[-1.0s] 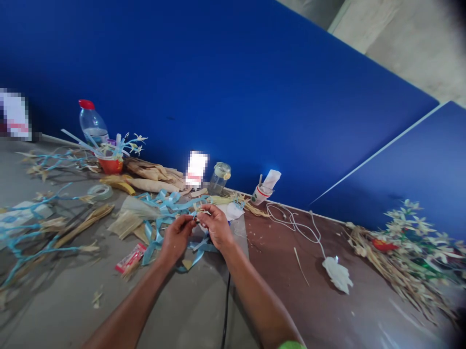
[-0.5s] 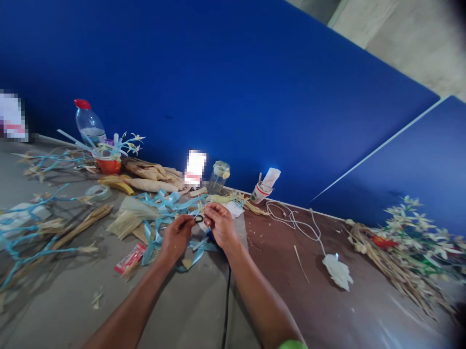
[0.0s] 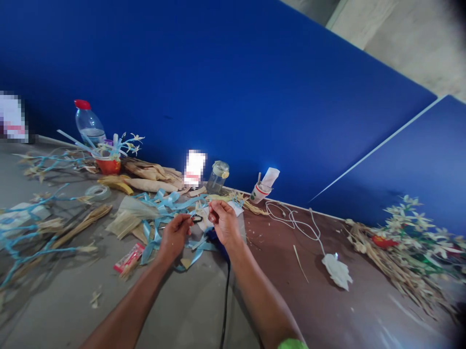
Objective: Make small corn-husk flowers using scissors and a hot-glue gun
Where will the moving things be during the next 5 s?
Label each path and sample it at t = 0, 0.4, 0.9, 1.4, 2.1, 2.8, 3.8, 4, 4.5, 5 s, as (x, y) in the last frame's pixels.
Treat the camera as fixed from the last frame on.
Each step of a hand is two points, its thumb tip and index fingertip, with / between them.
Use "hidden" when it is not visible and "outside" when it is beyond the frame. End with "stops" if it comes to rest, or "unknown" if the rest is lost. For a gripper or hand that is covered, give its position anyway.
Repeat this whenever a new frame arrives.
small corn-husk flower: (207, 207) (198, 214) (198, 218) (203, 215) (202, 217) (204, 213) (197, 216) (195, 215) (195, 216) (225, 207)
right hand: (212, 202)/(211, 206) (202, 210)/(203, 211) (201, 216)/(203, 221) (208, 214)/(211, 219) (204, 209)/(207, 216) (213, 203)/(213, 208) (199, 214)/(200, 215) (196, 217)/(195, 215) (198, 215)/(198, 218) (224, 209)/(223, 212)

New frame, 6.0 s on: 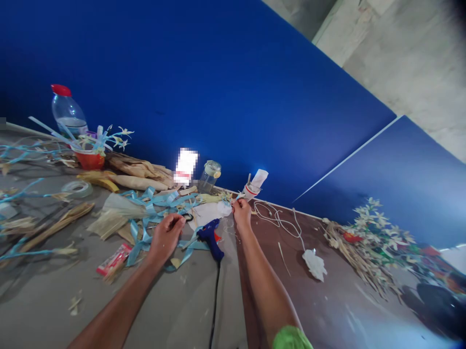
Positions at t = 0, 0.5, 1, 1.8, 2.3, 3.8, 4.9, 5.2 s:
small corn-husk flower: (233, 202) (191, 214) (193, 213) (193, 217) (191, 216) (189, 216) (196, 217) (197, 216)
left hand: (185, 219)/(184, 223) (190, 220)/(194, 222) (193, 221)/(188, 228) (193, 221)/(192, 228) (192, 219)/(191, 232) (186, 217)/(184, 228) (195, 223)/(191, 232) (196, 224)/(195, 224)
right hand: (233, 200)/(232, 204) (192, 217)/(195, 217) (191, 216)/(192, 215) (195, 216)/(197, 217) (193, 218)/(194, 217) (193, 216)/(194, 216) (199, 218)/(196, 218) (199, 218)/(198, 219)

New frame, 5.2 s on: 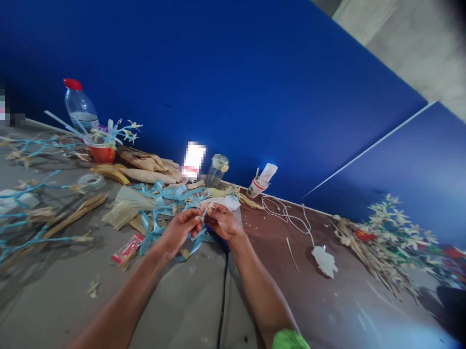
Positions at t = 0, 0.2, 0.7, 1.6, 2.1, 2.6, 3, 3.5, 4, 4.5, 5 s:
blue hot-glue gun: (221, 241) (221, 241) hidden hidden (217, 227) (217, 224) (222, 220) (202, 232) (200, 234) (203, 234) (203, 231)
small corn-husk flower: (206, 208) (207, 209) (200, 204) (198, 204) (190, 200) (188, 200) (188, 201) (192, 204) stops
left hand: (204, 217)/(204, 216) (203, 220)/(205, 218) (200, 213)/(199, 209) (197, 212)/(198, 209) (191, 208)/(191, 206) (189, 209)/(189, 206) (188, 209)/(188, 207) (192, 211)/(191, 208) stops
right hand: (208, 211)/(206, 212) (208, 213)/(207, 214) (199, 210)/(203, 206) (203, 209)/(202, 207) (214, 238)/(219, 228) (220, 235)/(221, 227) (217, 237)/(220, 227) (198, 249)/(201, 238) (199, 248)/(200, 239) (199, 249)/(203, 240) (197, 248)/(204, 240)

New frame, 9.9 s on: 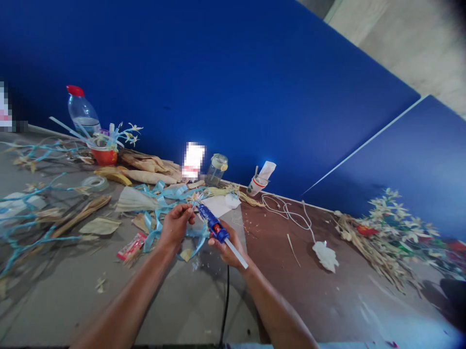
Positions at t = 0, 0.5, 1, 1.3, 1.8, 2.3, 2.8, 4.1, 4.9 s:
small corn-husk flower: (196, 201) (195, 201) (195, 200) (194, 199) (196, 201) (207, 213) (233, 195) (236, 192) hidden
left hand: (195, 208)/(193, 209) (195, 208)/(193, 209) (193, 206)/(194, 209) (194, 207)/(193, 206) (197, 209)/(193, 207) (206, 220)/(204, 219) (196, 209)/(193, 215) (193, 209)/(191, 211) (194, 208)/(192, 210)
right hand: (210, 241)/(211, 233) (211, 242)/(212, 234) (211, 233)/(215, 229) (218, 231)/(222, 224) (212, 238)/(219, 232) (209, 215)/(207, 213) (230, 198)/(229, 203) (238, 196)/(235, 197) (241, 197)/(238, 200)

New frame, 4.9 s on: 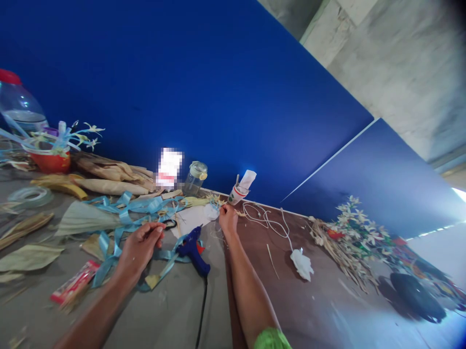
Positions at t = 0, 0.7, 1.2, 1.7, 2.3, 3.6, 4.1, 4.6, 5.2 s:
tan corn-husk piece: (93, 247) (93, 247) (93, 247) (93, 247) (93, 247) (93, 247) hidden hidden (162, 244)
right hand: (222, 208)/(219, 210) (221, 209)/(220, 211) (217, 213)/(218, 219) (211, 215)/(212, 221) (197, 233)/(199, 241) (165, 235)/(161, 237) (181, 222)/(175, 223) (177, 225)/(172, 227) (170, 226)/(168, 228)

